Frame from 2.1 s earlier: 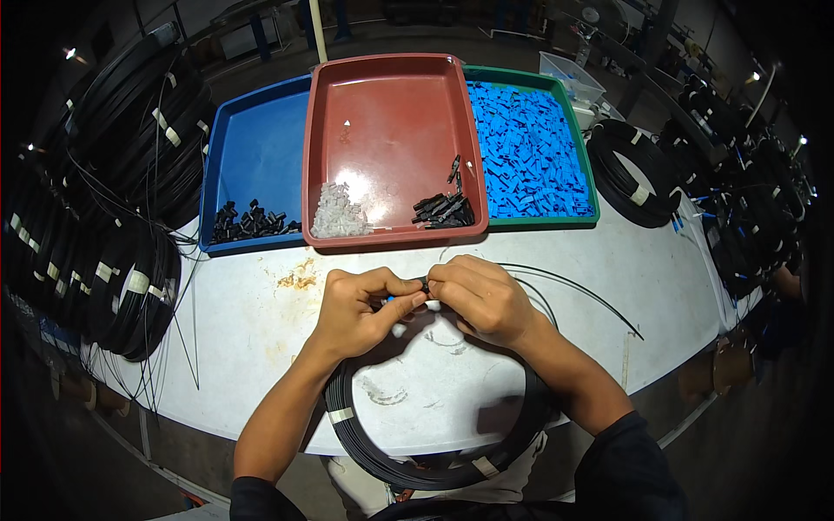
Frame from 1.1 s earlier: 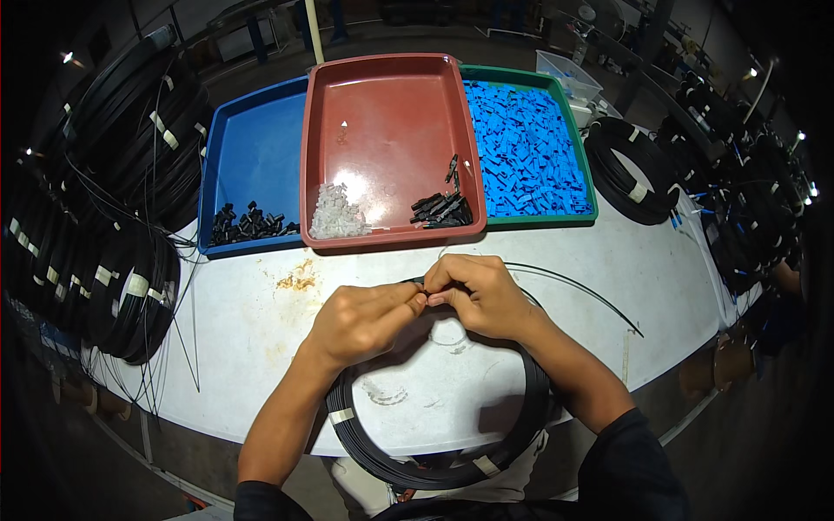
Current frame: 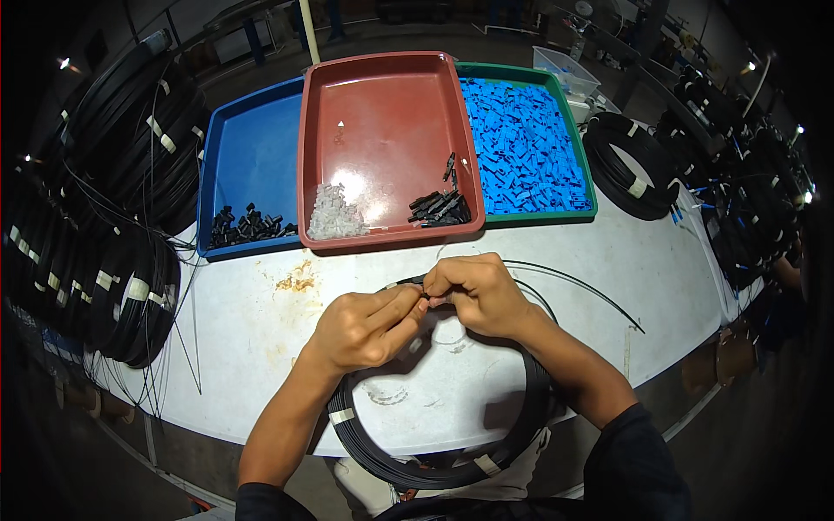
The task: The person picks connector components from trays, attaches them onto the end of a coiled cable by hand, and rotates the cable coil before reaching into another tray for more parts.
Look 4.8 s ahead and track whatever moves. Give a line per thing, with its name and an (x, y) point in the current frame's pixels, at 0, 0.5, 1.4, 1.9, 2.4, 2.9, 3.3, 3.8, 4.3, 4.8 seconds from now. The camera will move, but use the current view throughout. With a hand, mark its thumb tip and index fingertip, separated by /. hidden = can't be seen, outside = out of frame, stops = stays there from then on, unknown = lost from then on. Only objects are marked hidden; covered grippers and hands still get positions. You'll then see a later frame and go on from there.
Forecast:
left hand: (414, 305)/(415, 307) (414, 307)/(415, 299) (409, 304)/(410, 303) (411, 307)/(414, 301) (414, 297)/(410, 293) (410, 301)/(408, 302) (412, 296)/(409, 289) (408, 304)/(410, 298) (411, 306)/(411, 308) (419, 298)/(416, 296)
right hand: (453, 291)/(439, 291) (444, 297)/(443, 296) (442, 294)/(438, 291) (447, 294)/(439, 290) (437, 299)/(439, 294) (441, 291)/(436, 285) (436, 295)/(438, 289) (441, 290)/(435, 287) (445, 290)/(438, 290) (430, 311)/(438, 296)

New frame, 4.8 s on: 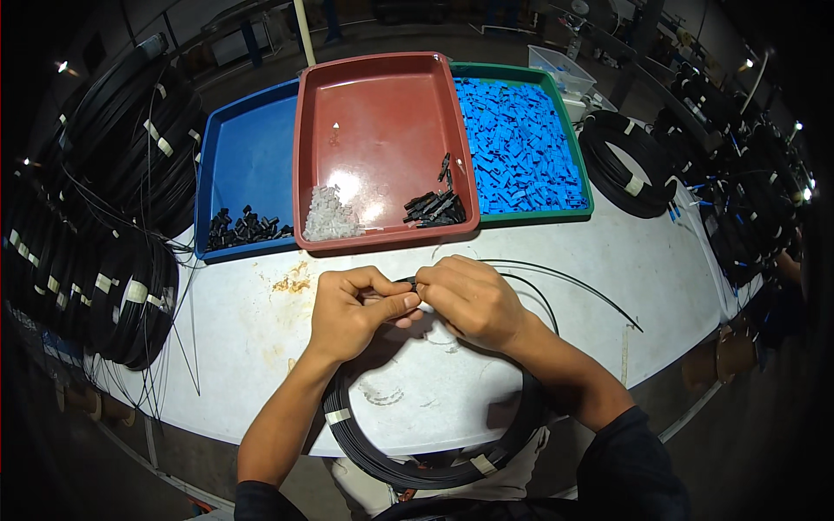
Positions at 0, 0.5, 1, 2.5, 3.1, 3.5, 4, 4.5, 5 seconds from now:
left hand: (415, 298)/(412, 295) (402, 305)/(401, 296) (405, 309)/(405, 306) (402, 307)/(399, 310) (402, 309)/(397, 309) (398, 299)/(401, 294) (405, 304)/(395, 311) (399, 297)/(398, 297) (399, 302)/(401, 299)
right hand: (425, 311)/(433, 296) (433, 296)/(430, 292) (446, 290)/(435, 291) (442, 293)/(431, 291) (441, 296)/(435, 292) (433, 295)/(432, 291) (447, 292)/(431, 293) (434, 296)/(434, 293) (421, 295)/(426, 288)

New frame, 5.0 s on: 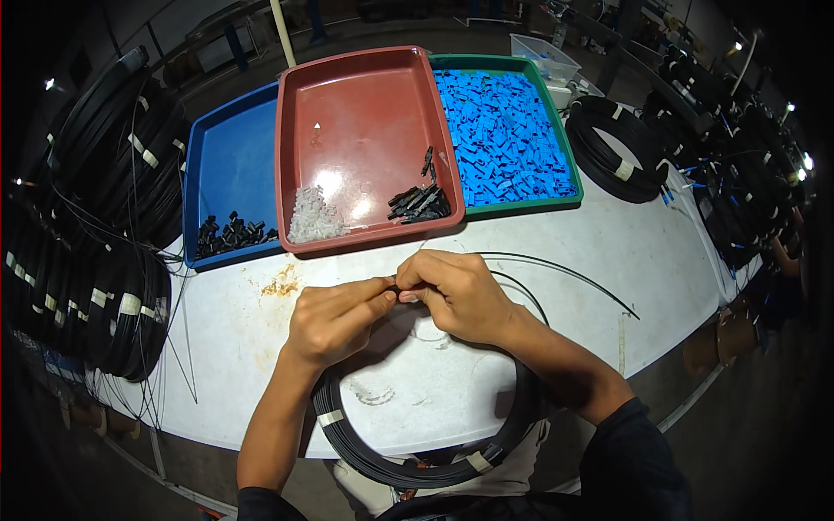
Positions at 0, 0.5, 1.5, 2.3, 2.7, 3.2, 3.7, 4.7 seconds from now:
coiled black cable with tape bands: (427, 382) (427, 381) (429, 381) (426, 379) (429, 376) (437, 393) (386, 369) (401, 375)
blue and black cable connector: (394, 287) (386, 280) (387, 278) (388, 261) (410, 243) (396, 247) (457, 266) (569, 303)
left hand: (386, 300)/(387, 298) (384, 292)/(361, 236) (384, 287)/(349, 248) (372, 274)/(342, 232) (448, 492)/(456, 441) (478, 484)/(507, 481) (320, 487)/(243, 355) (325, 408)/(298, 352)
right hand: (408, 292)/(412, 285) (410, 280)/(417, 268) (418, 275)/(419, 262) (425, 269)/(422, 251) (461, 253)/(442, 233) (493, 208)/(481, 186) (561, 216)/(523, 175) (468, 242)/(479, 216)

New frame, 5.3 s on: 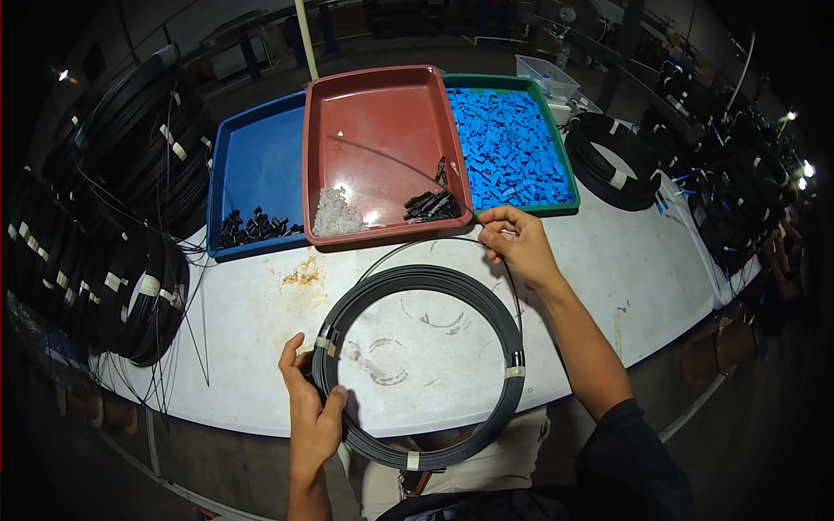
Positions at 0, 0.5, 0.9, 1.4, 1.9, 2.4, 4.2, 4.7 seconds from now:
coiled black cable with tape bands: (418, 366) (419, 367) (423, 367) (438, 366) (432, 360) stops
blue and black cable connector: (560, 292) (555, 290) (577, 343) hidden hidden hidden hidden hidden
left hand: (342, 393)/(299, 335) (398, 309)/(376, 252) (384, 299)/(399, 251) (424, 292)/(434, 260) (321, 279)/(319, 266) (228, 248)/(229, 234) (259, 231)/(271, 223) (286, 240)/(285, 230)
right hand: (480, 232)/(479, 220) (501, 144)/(501, 141) (433, 95)/(435, 97) (408, 227)/(409, 222) (413, 240)/(413, 238) (412, 268)/(412, 267) (430, 266)/(429, 263) (432, 266)/(429, 263)

